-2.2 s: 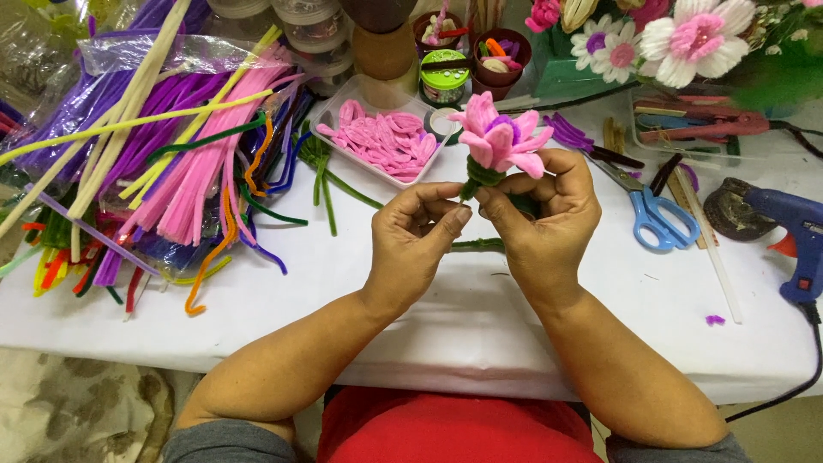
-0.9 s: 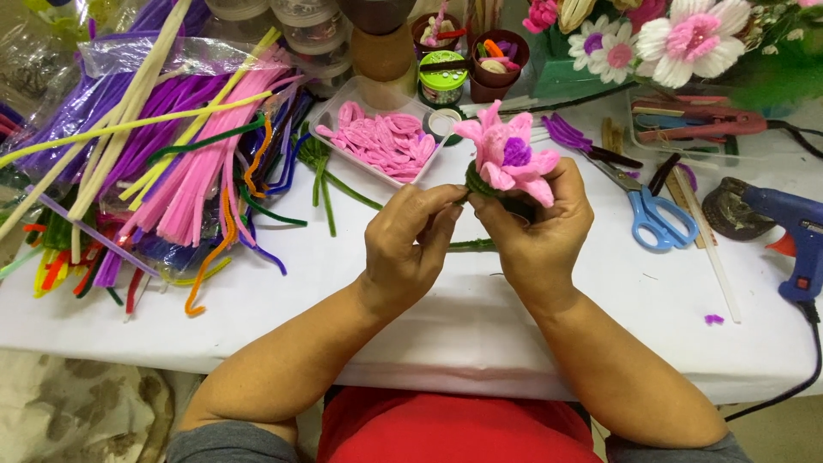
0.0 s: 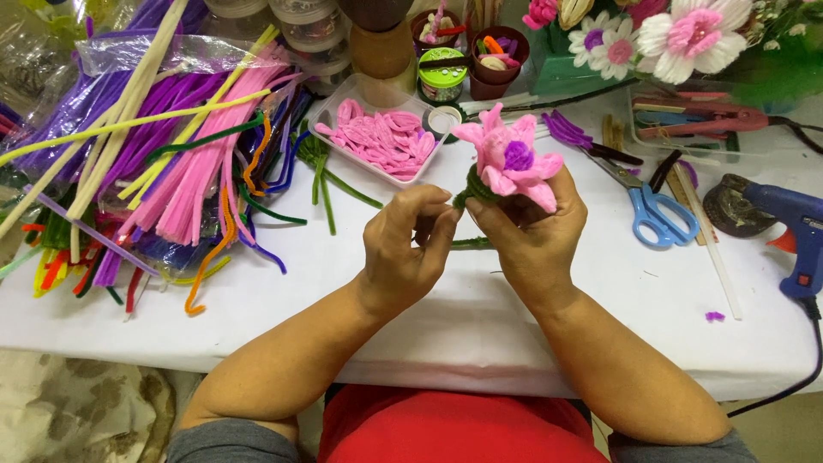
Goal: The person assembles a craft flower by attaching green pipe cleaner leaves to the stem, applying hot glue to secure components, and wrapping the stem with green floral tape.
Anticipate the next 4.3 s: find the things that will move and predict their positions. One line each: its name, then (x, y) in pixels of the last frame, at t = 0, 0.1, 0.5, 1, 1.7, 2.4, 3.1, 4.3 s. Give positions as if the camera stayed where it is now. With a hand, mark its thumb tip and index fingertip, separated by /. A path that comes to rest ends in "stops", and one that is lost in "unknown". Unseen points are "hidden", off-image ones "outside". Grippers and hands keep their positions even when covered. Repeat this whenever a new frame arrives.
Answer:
pink pipe cleaner flower on a stem: (503, 168) (504, 170) (506, 172) (506, 174) (502, 164) (501, 160) (500, 154) (485, 157)
left hand: (452, 209)/(448, 201) (453, 213)/(452, 209) (458, 210)/(467, 202) (455, 212)/(460, 208) (454, 205)/(464, 192) (459, 210)/(464, 192) (460, 205)/(470, 190) (453, 194)/(460, 211)
right hand: (466, 201)/(502, 169) (466, 204)/(501, 174) (469, 202)/(491, 185) (473, 203)/(490, 189) (471, 199)/(484, 183) (473, 203)/(477, 186) (475, 194)/(481, 175) (469, 196)/(470, 186)

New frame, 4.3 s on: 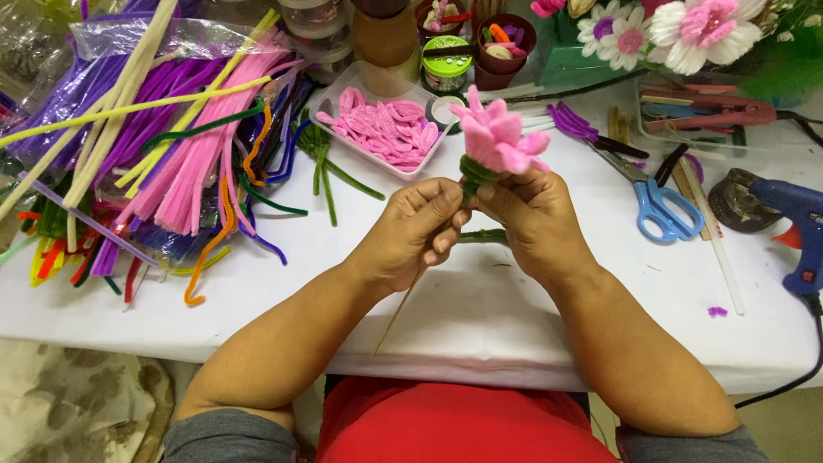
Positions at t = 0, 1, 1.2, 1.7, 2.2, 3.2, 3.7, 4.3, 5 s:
pink pipe cleaner flower on a stem: (491, 148) (503, 158) (502, 153) (505, 151) (507, 145) (501, 138) (508, 140) (523, 140) (491, 128)
green floral tape roll: (494, 211) (498, 217) (499, 221) (500, 231) (495, 225) (478, 228) hidden hidden (448, 188)
left hand: (458, 186)/(465, 203) (464, 193)/(473, 218) (470, 199)/(473, 216) (467, 197)/(470, 217) (481, 209)/(477, 209) (457, 190)/(468, 215) (463, 197)/(476, 220) (469, 203)/(479, 216) (442, 176)/(434, 168)
right hand: (474, 187)/(476, 177) (480, 191)/(478, 176) (481, 192)/(481, 182) (476, 200)/(477, 184) (471, 187)/(482, 192) (466, 204)/(469, 194) (470, 193)/(464, 202) (483, 190)/(486, 188) (494, 248)/(487, 229)

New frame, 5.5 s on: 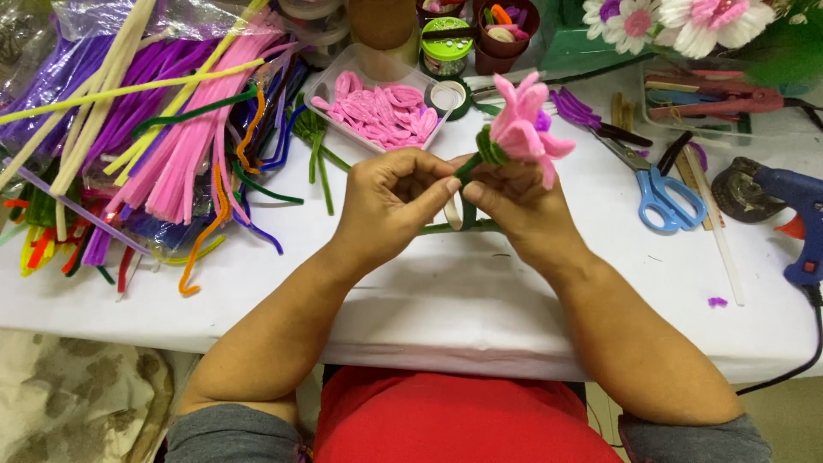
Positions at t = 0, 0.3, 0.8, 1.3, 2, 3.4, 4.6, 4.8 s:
pink pipe cleaner flower on a stem: (513, 134) (521, 123) (529, 130) (532, 121) (522, 109) (537, 106) (570, 154) (571, 184)
green floral tape roll: (460, 208) (478, 209) (492, 211) (498, 212) (488, 214) (480, 211) (484, 227) (474, 209)
green pipe cleaner leaf: (485, 225) (485, 225) (485, 225) (485, 225) (485, 225) (485, 225) (489, 157) (483, 169)
left hand: (457, 182)/(456, 174) (461, 182)/(462, 179) (461, 179)/(472, 194) (477, 194)/(474, 192) (463, 181)/(473, 197) (471, 187)/(472, 188) (461, 192)/(472, 188) (457, 187)/(468, 187)
right hand: (448, 190)/(449, 167) (469, 174)/(465, 172) (475, 185)/(468, 174) (477, 172)/(477, 172) (471, 178)/(476, 183) (475, 177)/(475, 178) (492, 189)/(490, 170) (488, 189)/(488, 172)

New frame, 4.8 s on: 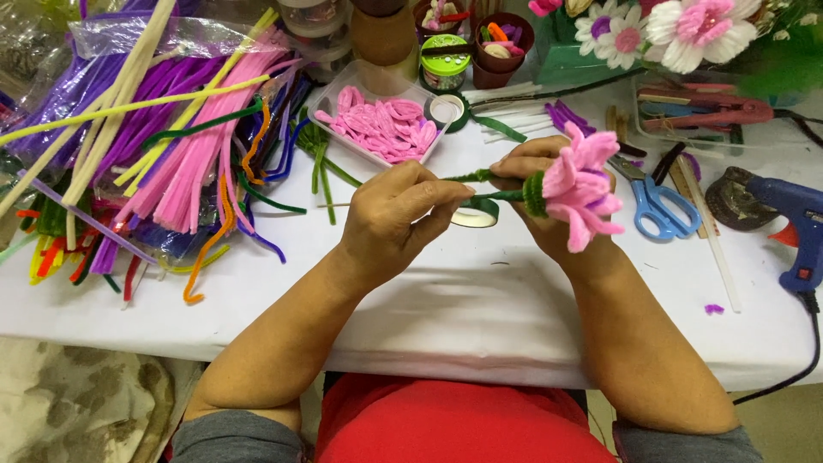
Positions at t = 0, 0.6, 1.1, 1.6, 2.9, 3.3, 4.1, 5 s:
pink pipe cleaner flower on a stem: (566, 189) (562, 161) (564, 159) (567, 154) (557, 145) (553, 145) (551, 140) (538, 136)
green floral tape roll: (473, 213) (483, 233) (491, 246) (491, 235) (476, 218) (478, 221) hidden hidden
green pipe cleaner leaf: (482, 176) (509, 198) (533, 215) (534, 211) (526, 182) (522, 189) (501, 163) (503, 157)
left hand: (457, 193)/(467, 193) (459, 198)/(470, 192) (462, 212)/(473, 196) (471, 212)/(478, 198) (471, 196)/(475, 186) (464, 194)/(469, 187) (466, 197)/(473, 209) (471, 206)/(468, 219)
right hand: (487, 195)/(488, 179) (490, 195)/(498, 196) (504, 200)/(521, 201) (504, 200)/(532, 197) (475, 190)/(470, 176) (477, 194)/(472, 191) (479, 196)/(478, 192) (477, 208)/(478, 199)

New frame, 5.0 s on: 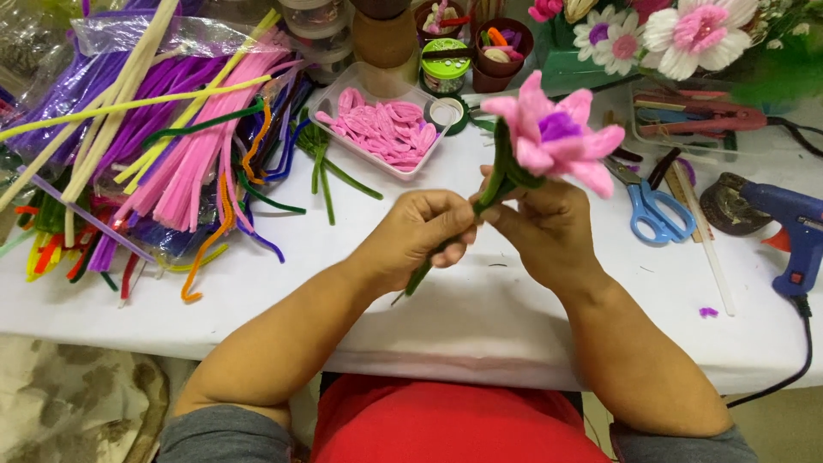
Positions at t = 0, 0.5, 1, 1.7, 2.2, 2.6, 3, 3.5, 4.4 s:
pink pipe cleaner flower on a stem: (540, 141) (528, 127) (536, 115) (532, 115) (550, 119) (548, 121) (549, 112) (534, 88) (556, 61)
green floral tape roll: hidden (485, 230) (490, 219) (491, 222) hidden hidden hidden (496, 213) (487, 160)
green pipe cleaner leaf: (505, 161) (515, 159) (532, 154) (519, 153) (513, 144) (508, 142) (512, 147) (538, 128) (531, 102)
left hand: (473, 210)/(470, 222) (472, 200)/(477, 212) (473, 203)/(467, 194) (460, 191)/(467, 198) (473, 203)/(475, 207) (469, 201)/(476, 214) (470, 196)/(472, 198) (475, 195)/(475, 198) (488, 142)/(492, 146)
right hand: (479, 211)/(480, 202) (481, 199)/(482, 195) (484, 188)/(476, 191) (475, 189)/(476, 189) (478, 189)/(480, 190) (471, 199)/(471, 193) (484, 184)/(487, 186) (476, 180)/(477, 188) (534, 125)/(556, 111)

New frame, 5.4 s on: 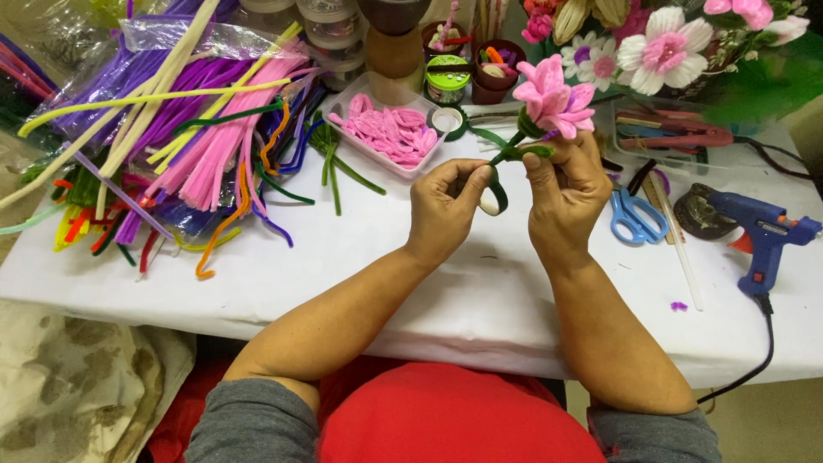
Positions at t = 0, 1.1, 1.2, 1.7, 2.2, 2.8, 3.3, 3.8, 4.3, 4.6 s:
pink pipe cleaner flower on a stem: (548, 105) (534, 90) (535, 90) (542, 91) (554, 115) (549, 91) (573, 89) (562, 78) (564, 72) (579, 69)
green floral tape roll: (492, 197) (487, 191) (487, 194) (485, 212) (473, 211) (493, 225) (515, 209) (516, 215) (520, 216) (525, 214)
green pipe cleaner leaf: (530, 152) (518, 144) (516, 145) (520, 145) (529, 159) (504, 121) (532, 112) (562, 141) (512, 101) (549, 113)
left hand: (490, 169)/(495, 166) (477, 164)/(484, 161) (475, 162)/(481, 158) (470, 152)/(473, 147) (480, 161)/(484, 158) (480, 166)/(473, 150) (496, 178)/(493, 172) (491, 176)/(500, 188) (487, 170)/(497, 191) (493, 177)/(492, 183)
right hand: (531, 149)/(526, 151) (492, 177)/(515, 145) (485, 183)/(500, 152) (474, 188)/(475, 189) (488, 170)/(493, 148) (487, 168)/(483, 162) (508, 157)/(510, 166) (505, 169)/(501, 168) (499, 168)/(502, 172) (507, 157)/(510, 164)

